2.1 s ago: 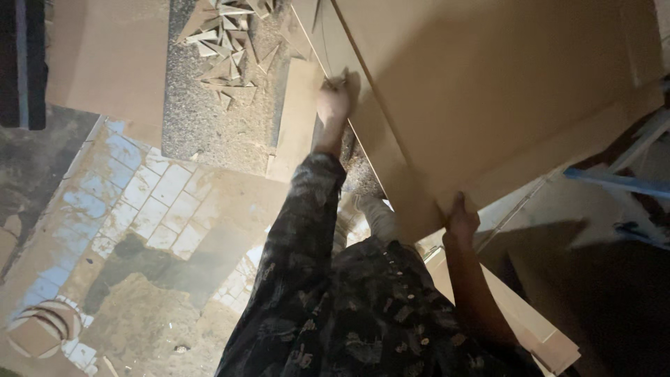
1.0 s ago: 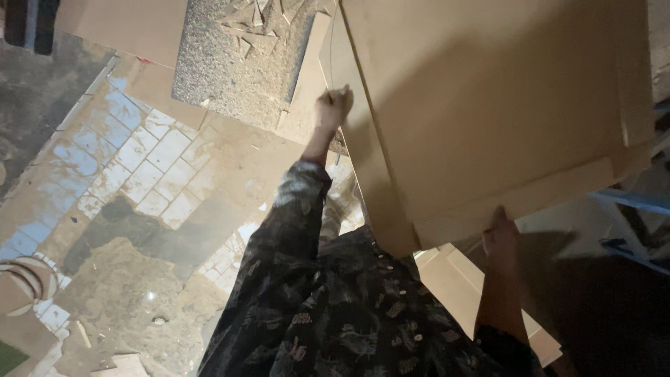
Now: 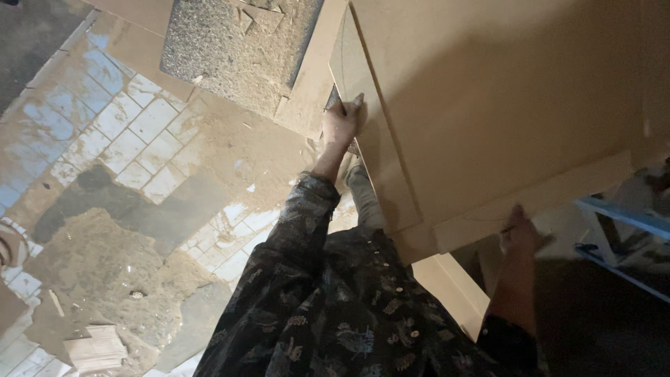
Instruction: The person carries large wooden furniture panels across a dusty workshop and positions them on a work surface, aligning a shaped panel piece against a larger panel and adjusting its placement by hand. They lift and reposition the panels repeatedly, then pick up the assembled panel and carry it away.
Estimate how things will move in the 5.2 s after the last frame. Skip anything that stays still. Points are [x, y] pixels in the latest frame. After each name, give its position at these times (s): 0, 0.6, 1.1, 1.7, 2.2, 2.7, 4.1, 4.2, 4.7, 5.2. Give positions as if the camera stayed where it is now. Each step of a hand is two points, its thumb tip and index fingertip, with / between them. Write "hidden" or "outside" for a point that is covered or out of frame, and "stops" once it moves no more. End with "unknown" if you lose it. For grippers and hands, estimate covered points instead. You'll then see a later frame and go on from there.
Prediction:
left hand: [362, 97]/[352, 112] [358, 68]/[350, 90] [350, 90]/[345, 97] [367, 20]/[364, 35] [353, 48]/[348, 66] [343, 59]/[341, 75] [327, 44]/[321, 59] [325, 45]/[319, 59] [312, 63]/[307, 78] [317, 45]/[303, 45]
right hand: [522, 207]/[514, 212] [496, 210]/[491, 208] [479, 215]/[468, 214] [491, 182]/[485, 181] [476, 206]/[470, 201] [494, 212]/[487, 210] [487, 219]/[476, 214] [504, 224]/[491, 218] [491, 232]/[485, 229] [474, 229]/[471, 221]

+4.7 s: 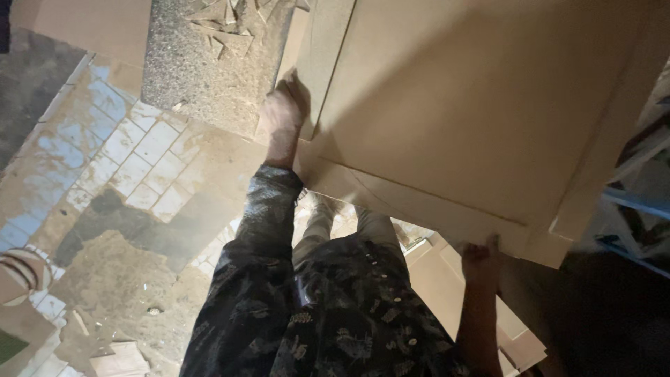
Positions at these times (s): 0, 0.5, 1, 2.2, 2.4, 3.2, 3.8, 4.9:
left hand: [293, 79]/[291, 94] [294, 62]/[283, 63] [350, 183]/[363, 159] [386, 53]/[402, 4] [375, 122]/[394, 85] [346, 163]/[342, 162] [338, 132]/[339, 139] [341, 138]/[342, 143]
right hand: [496, 236]/[490, 232] [476, 234]/[473, 226] [468, 228]/[461, 222] [522, 120]/[520, 114] [557, 195]/[557, 190] [560, 205]/[553, 211] [539, 217]/[532, 220] [508, 229]/[497, 226]

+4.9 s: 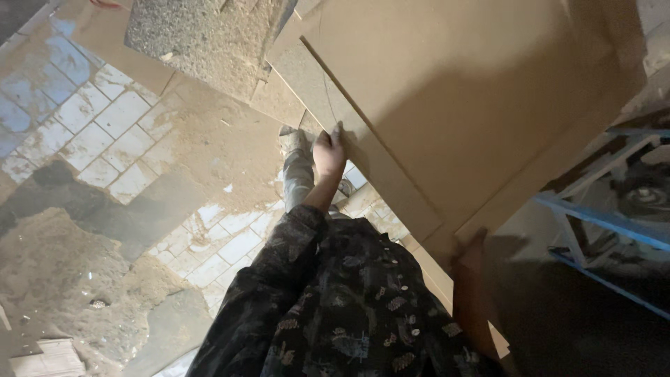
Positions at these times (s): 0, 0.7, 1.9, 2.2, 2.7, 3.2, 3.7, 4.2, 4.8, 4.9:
left hand: [336, 123]/[335, 129] [337, 116]/[333, 132] [362, 14]/[356, 38] [374, 2]/[363, 27] [336, 105]/[326, 125] [332, 93]/[324, 114] [328, 79]/[325, 90] [315, 64]/[313, 81] [323, 65]/[317, 79] [329, 81]/[322, 91]
right hand: [483, 229]/[471, 227] [471, 227]/[460, 226] [486, 184]/[474, 182] [490, 173]/[480, 174] [471, 226]/[462, 223] [464, 228]/[455, 225] [501, 207]/[484, 201] [478, 199]/[473, 201] [464, 209]/[457, 206] [462, 210]/[454, 209]

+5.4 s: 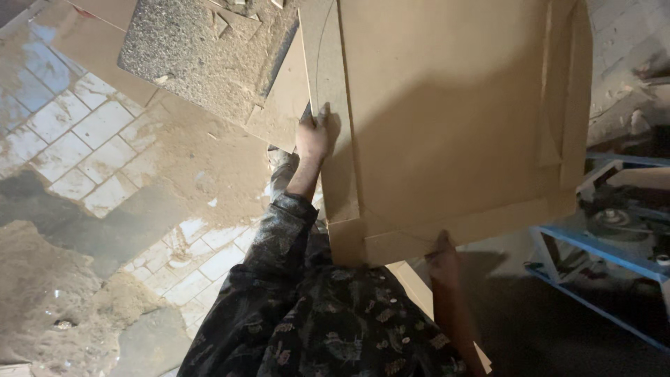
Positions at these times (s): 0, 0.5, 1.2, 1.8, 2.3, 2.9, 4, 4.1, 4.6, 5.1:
left hand: [327, 106]/[320, 116] [331, 88]/[323, 99] [347, 60]/[339, 70] [322, 72]/[316, 92] [313, 115]/[306, 135] [342, 45]/[329, 61] [308, 78]/[300, 97] [305, 82]/[296, 97] [283, 88]/[280, 103] [300, 100]/[286, 94]
right hand: [446, 232]/[435, 227] [450, 221]/[436, 220] [446, 208]/[453, 200] [478, 220]/[470, 215] [460, 230]/[454, 229] [471, 192]/[465, 189] [443, 230]/[436, 224] [441, 229]/[435, 224] [442, 237]/[436, 231] [452, 240]/[450, 238]

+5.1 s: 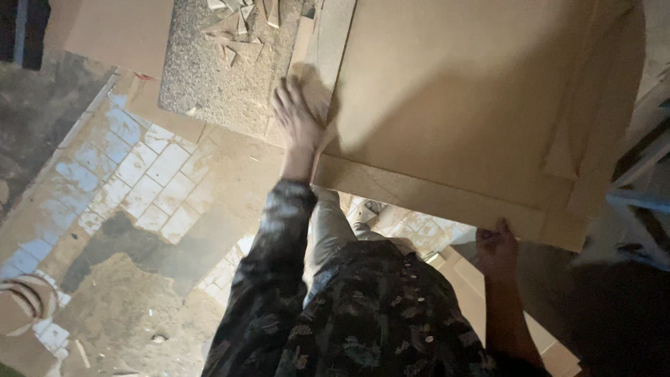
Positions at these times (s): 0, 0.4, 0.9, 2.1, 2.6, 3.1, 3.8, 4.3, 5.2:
left hand: [318, 104]/[305, 102] [365, 191]/[374, 160] [361, 169]/[371, 141] [379, 169]/[390, 137] [346, 175]/[352, 146] [355, 158]/[358, 158] [348, 150]/[351, 159] [340, 135]/[342, 142] [348, 106]/[348, 128]
right hand: [503, 219]/[501, 218] [489, 218]/[493, 215] [493, 210]/[490, 207] [626, 221]/[618, 219] [615, 185]/[599, 190] [580, 200]/[566, 212] [572, 208]/[563, 222] [558, 211]/[552, 221] [547, 217]/[531, 215]

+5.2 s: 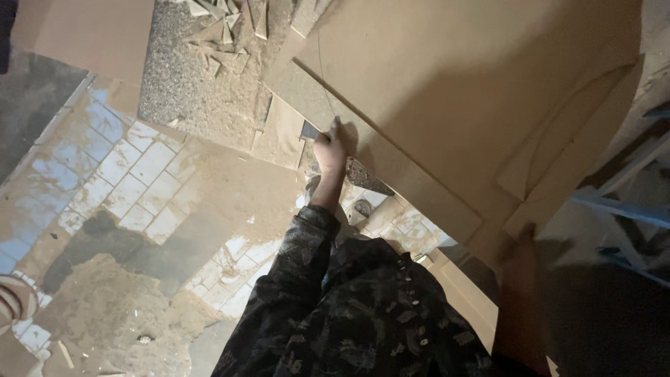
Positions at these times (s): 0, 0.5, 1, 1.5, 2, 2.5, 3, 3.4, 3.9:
left hand: [337, 115]/[336, 136] [356, 41]/[360, 68] [362, 68]/[348, 81] [333, 132]/[331, 150] [332, 149]/[330, 168] [327, 150]/[326, 168] [323, 144]/[321, 164] [318, 128]/[320, 147] [319, 103]/[319, 128]
right hand: [532, 231]/[517, 227] [548, 189]/[530, 193] [540, 175]/[531, 179] [520, 243]/[506, 235] [528, 251]/[517, 249] [528, 257]/[513, 250] [515, 255]/[496, 244] [498, 248]/[476, 237] [474, 244]/[459, 242]

